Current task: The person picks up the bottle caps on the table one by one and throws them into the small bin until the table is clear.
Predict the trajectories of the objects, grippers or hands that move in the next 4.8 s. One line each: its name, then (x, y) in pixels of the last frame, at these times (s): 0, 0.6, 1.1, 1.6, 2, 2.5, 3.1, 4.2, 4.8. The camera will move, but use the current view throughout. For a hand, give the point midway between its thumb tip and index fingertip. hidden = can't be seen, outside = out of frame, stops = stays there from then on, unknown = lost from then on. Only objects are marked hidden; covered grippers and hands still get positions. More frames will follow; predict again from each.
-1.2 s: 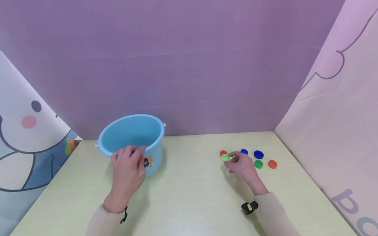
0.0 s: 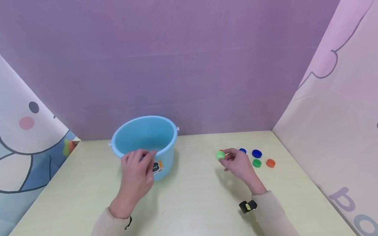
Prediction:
light blue plastic bucket: (145, 148) (153, 149) (158, 151) (162, 153) (165, 155) (169, 157) stops
light green bottle cap: (220, 155) (219, 152) (219, 150) (220, 150) (220, 149) (220, 149) (215, 147) (197, 139) (189, 138)
left hand: (154, 157) (161, 161) (164, 163) (168, 167) (169, 170) (171, 175) stops
right hand: (220, 157) (219, 154) (219, 153) (220, 152) (220, 152) (219, 151) (214, 150) (198, 143) (190, 141)

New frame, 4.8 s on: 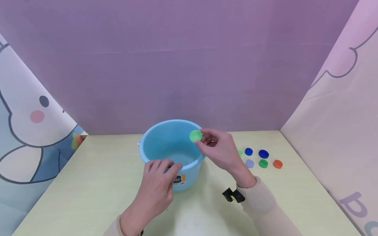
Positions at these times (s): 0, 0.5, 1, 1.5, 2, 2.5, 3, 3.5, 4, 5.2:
light green bottle cap: (196, 136) (192, 133) (186, 132) (184, 130) (183, 130) hidden hidden hidden hidden hidden
right hand: (196, 138) (192, 134) (186, 134) (184, 132) (183, 131) (183, 134) (188, 134) (196, 137) (204, 141) unknown

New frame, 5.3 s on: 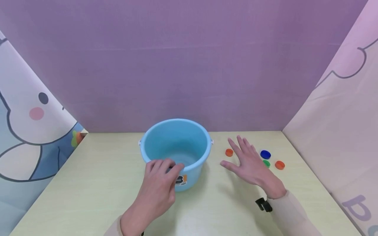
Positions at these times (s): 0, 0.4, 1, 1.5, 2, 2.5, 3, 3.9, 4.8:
right hand: (225, 151) (234, 152) (248, 151) (260, 147) (272, 148) (282, 153) (283, 158) (279, 164) (279, 166)

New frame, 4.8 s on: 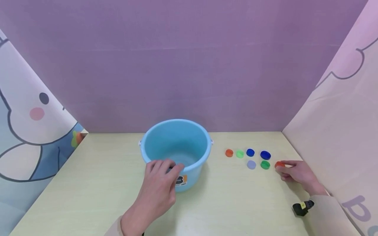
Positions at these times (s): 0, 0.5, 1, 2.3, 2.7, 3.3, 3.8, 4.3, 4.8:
orange bottle cap: (280, 165) (278, 162) (271, 158) (250, 151) (247, 149) (239, 147) (232, 143) (227, 143) (224, 140)
right hand: (279, 166) (277, 163) (270, 158) (249, 151) (245, 149) (238, 148) (230, 144) (225, 143) (222, 141)

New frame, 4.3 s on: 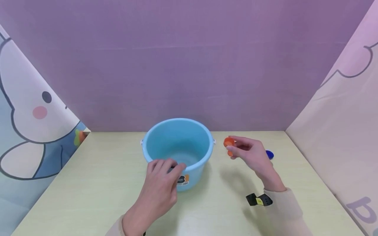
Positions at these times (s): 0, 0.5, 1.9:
orange bottle cap: (229, 142) (227, 140) (211, 132)
right hand: (227, 143) (225, 141) (208, 134)

